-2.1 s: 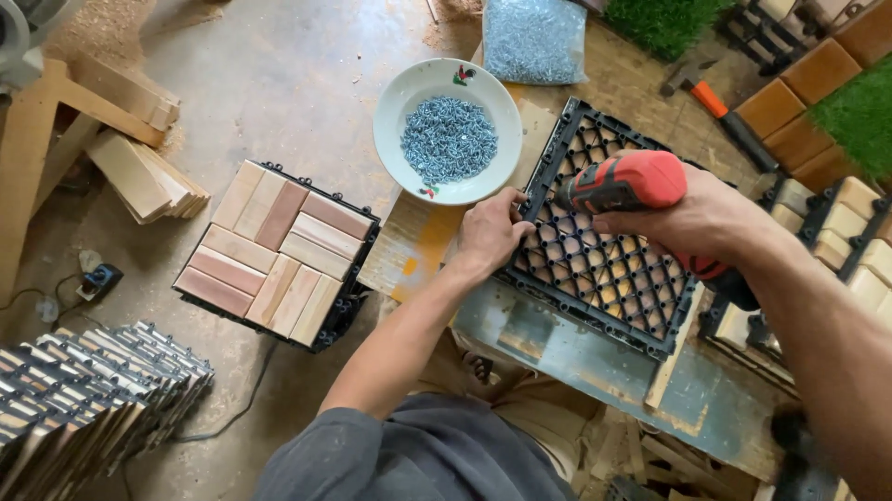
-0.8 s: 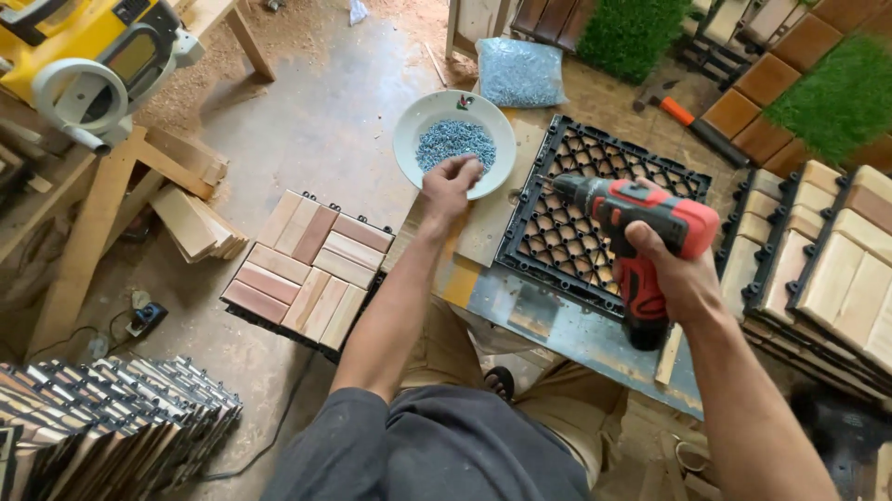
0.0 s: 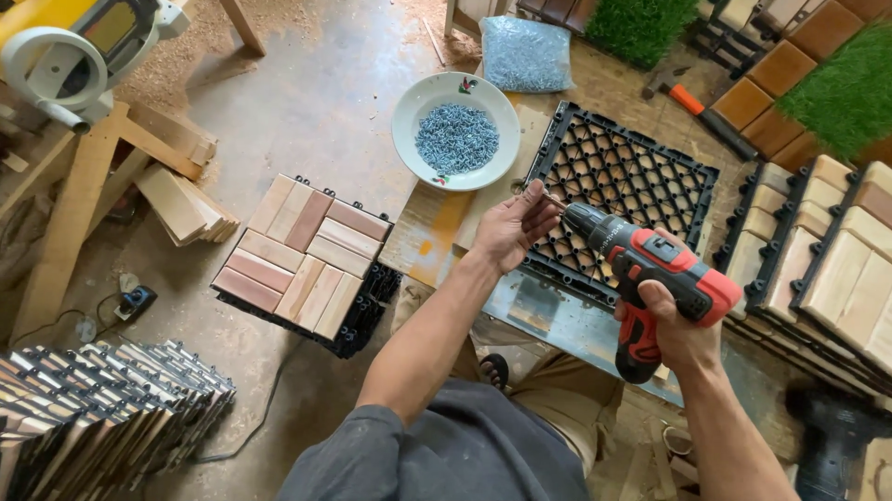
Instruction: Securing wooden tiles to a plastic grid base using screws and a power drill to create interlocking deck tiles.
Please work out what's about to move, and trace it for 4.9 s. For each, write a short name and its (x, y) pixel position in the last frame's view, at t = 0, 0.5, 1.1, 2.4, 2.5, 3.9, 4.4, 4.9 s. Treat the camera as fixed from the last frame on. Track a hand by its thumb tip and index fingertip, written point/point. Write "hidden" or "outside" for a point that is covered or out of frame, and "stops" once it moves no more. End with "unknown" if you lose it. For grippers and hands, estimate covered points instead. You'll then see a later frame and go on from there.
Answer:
red and black cordless drill: (661, 269) (651, 236) (628, 197) (588, 171) (589, 171) (707, 304) (724, 267) (687, 233)
small silver screw: (546, 195) (541, 212) (527, 193) hidden hidden hidden hidden hidden
left hand: (538, 187)/(543, 197) (523, 230)/(511, 213) (525, 237)/(515, 220) (469, 163)/(451, 142) (462, 161)/(449, 148) (592, 213)/(595, 224) (596, 239)/(578, 181) (588, 272)/(571, 193)
right hand: (647, 286)/(666, 229) (622, 255)/(639, 203) (599, 213)/(603, 179) (575, 208)/(561, 168) (569, 209)/(564, 167) (670, 334)/(707, 258) (683, 284)/(679, 264) (645, 256)/(644, 229)

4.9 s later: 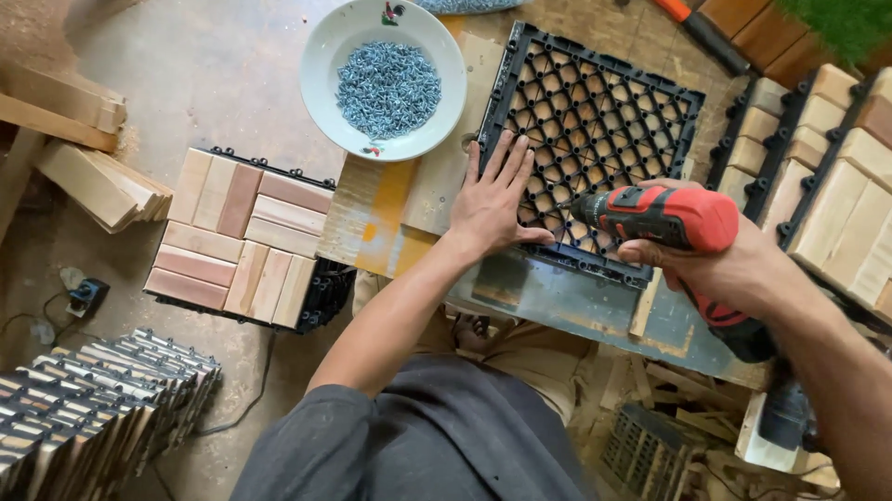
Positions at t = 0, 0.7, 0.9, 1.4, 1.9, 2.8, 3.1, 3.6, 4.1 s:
red and black cordless drill: (666, 217) (632, 199) (632, 197) (677, 220) (710, 287) (704, 255) (694, 180) (654, 129) (632, 122)
left hand: (557, 244)/(533, 151) (552, 215)/(533, 150) (424, 111)/(395, 84) (390, 104)/(390, 98) (560, 161)/(558, 167) (563, 169)/(567, 195) (568, 205)/(529, 127) stops
right hand: (617, 251)/(617, 208) (602, 236)/(602, 176) (608, 245)/(587, 190) (631, 260)/(653, 209) (667, 296)/(665, 285) (658, 277)/(696, 201) (647, 201)/(656, 177) (608, 173)/(605, 152) (596, 166)/(593, 128)

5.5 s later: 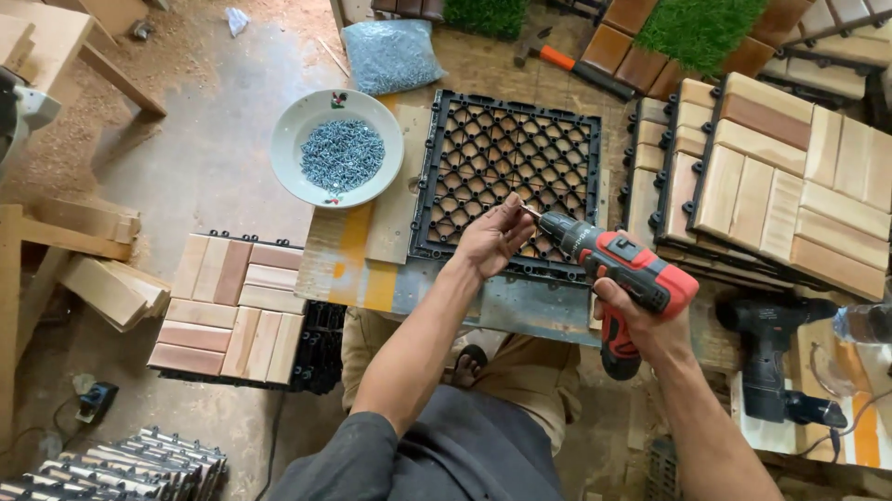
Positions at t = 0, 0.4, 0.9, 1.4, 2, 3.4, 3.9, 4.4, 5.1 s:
red and black cordless drill: (631, 271) (645, 280) (633, 207) (585, 163) (581, 155) (626, 207) (658, 263) (652, 282) (645, 300)
small silver screw: (524, 206) (548, 219) (530, 192) hidden hidden hidden hidden hidden hidden
small silver screw: hidden hidden hidden hidden hidden hidden (546, 192) (561, 194) (557, 214)
left hand: (514, 195)/(518, 207) (539, 205)/(545, 218) (535, 222)/(490, 158) (538, 230)/(494, 164) (538, 232)/(495, 164) (433, 161)/(435, 163) (539, 178)/(540, 194) (551, 189)/(560, 195) (547, 202)/(556, 215)
right hand: (593, 281)/(593, 279) (615, 303)/(638, 245) (598, 227)/(603, 215) (557, 196)/(559, 152) (552, 186)/(562, 179) (589, 233)/(610, 176) (612, 271)/(608, 272) (617, 307)/(654, 241) (620, 326)/(649, 258)

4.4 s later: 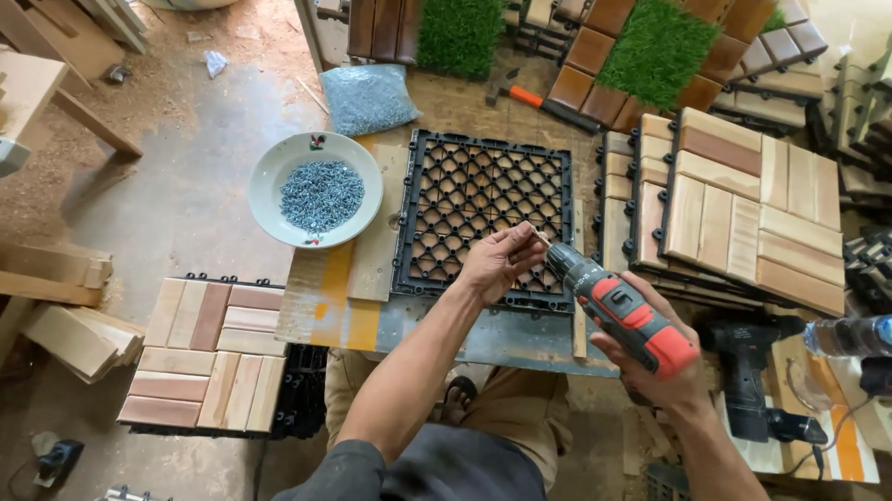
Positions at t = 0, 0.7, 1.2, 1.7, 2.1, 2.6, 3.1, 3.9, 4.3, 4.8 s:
red and black cordless drill: (627, 317) (622, 335) (650, 307) (617, 214) (591, 186) (580, 191) (590, 205) (592, 293) (573, 287) (579, 289)
small silver screw: (537, 232) (534, 251) (534, 255) (533, 217) hidden hidden hidden hidden hidden hidden
left hand: (527, 228)/(536, 233) (524, 240)/(534, 251) (530, 244)/(545, 265) (529, 252)/(492, 198) (530, 252)/(493, 200) (425, 196)/(413, 180) (319, 200)/(316, 199) (428, 206)/(421, 212) (465, 212)/(460, 205) (463, 217)/(470, 218)
right hand: (596, 343)/(626, 277) (601, 361)/(622, 295) (623, 332)/(641, 266) (589, 233)/(599, 223) (562, 218)/(571, 212) (562, 225)/(567, 206) (567, 236)/(568, 205) (554, 316)/(562, 322) (536, 310)/(556, 252) (537, 311)/(542, 290)

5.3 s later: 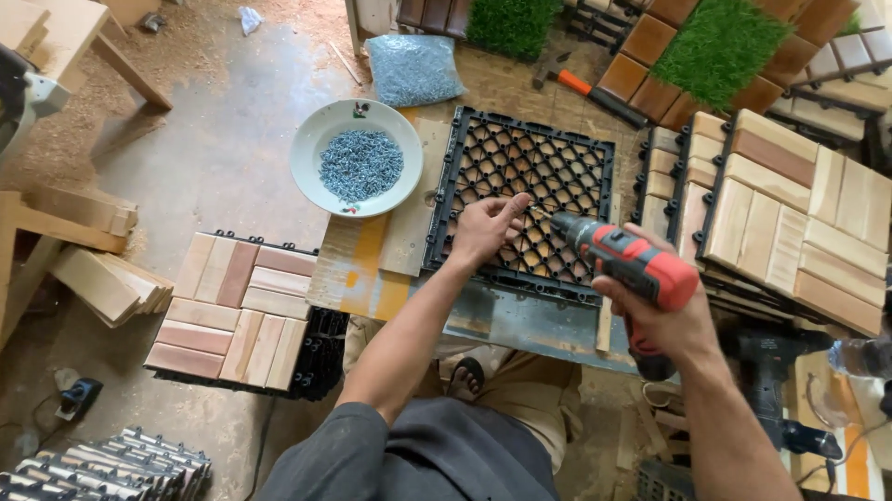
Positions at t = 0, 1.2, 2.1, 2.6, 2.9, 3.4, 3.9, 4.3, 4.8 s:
red and black cordless drill: (636, 262) (609, 150) (611, 162) (638, 272) (634, 287) (641, 255) (637, 149) (624, 128) (608, 122)
small silver screw: hidden hidden hidden (523, 199) (532, 209) (549, 201) (553, 158) hidden hidden
left hand: (531, 196)/(521, 207) (541, 221)/(504, 168) (371, 170)/(367, 170) (506, 192)/(507, 192) (524, 196)/(527, 207) (534, 183)/(533, 200) (545, 207)/(511, 155) stops
right hand: (589, 290)/(621, 226) (586, 182)/(591, 167) (578, 196)/(597, 182) (592, 294)/(624, 226) (589, 310)/(627, 246) (593, 282)/(629, 220) (604, 166)/(615, 159) (597, 160)/(614, 145) (587, 160)/(587, 144)

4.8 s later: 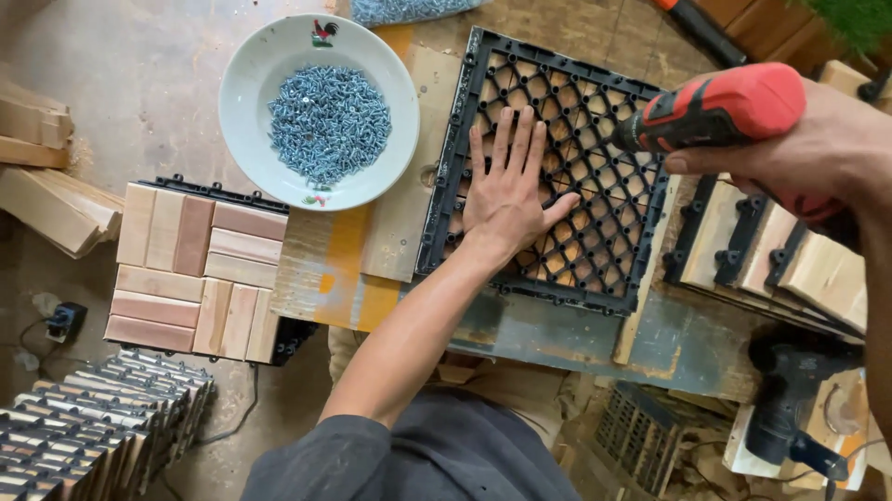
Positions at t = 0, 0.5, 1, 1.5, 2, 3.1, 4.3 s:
red and black cordless drill: (714, 113) (749, 133) (757, 203) (686, 358) (678, 370) (689, 160) (635, 113)
small silver screw: hidden hidden hidden hidden (529, 185) (551, 169) hidden
left hand: (582, 197)/(541, 118) (470, 156)/(459, 123) (337, 134)/(333, 132) (475, 152)/(476, 150) (514, 167)/(524, 177) (560, 215)/(512, 125) (559, 215)/(511, 126)
right hand: (666, 171)/(668, 138) (680, 172)/(701, 168) (687, 237)/(711, 228) (608, 363)/(617, 341) (605, 385)/(668, 319) (635, 195)/(647, 168) (600, 184)/(608, 136)

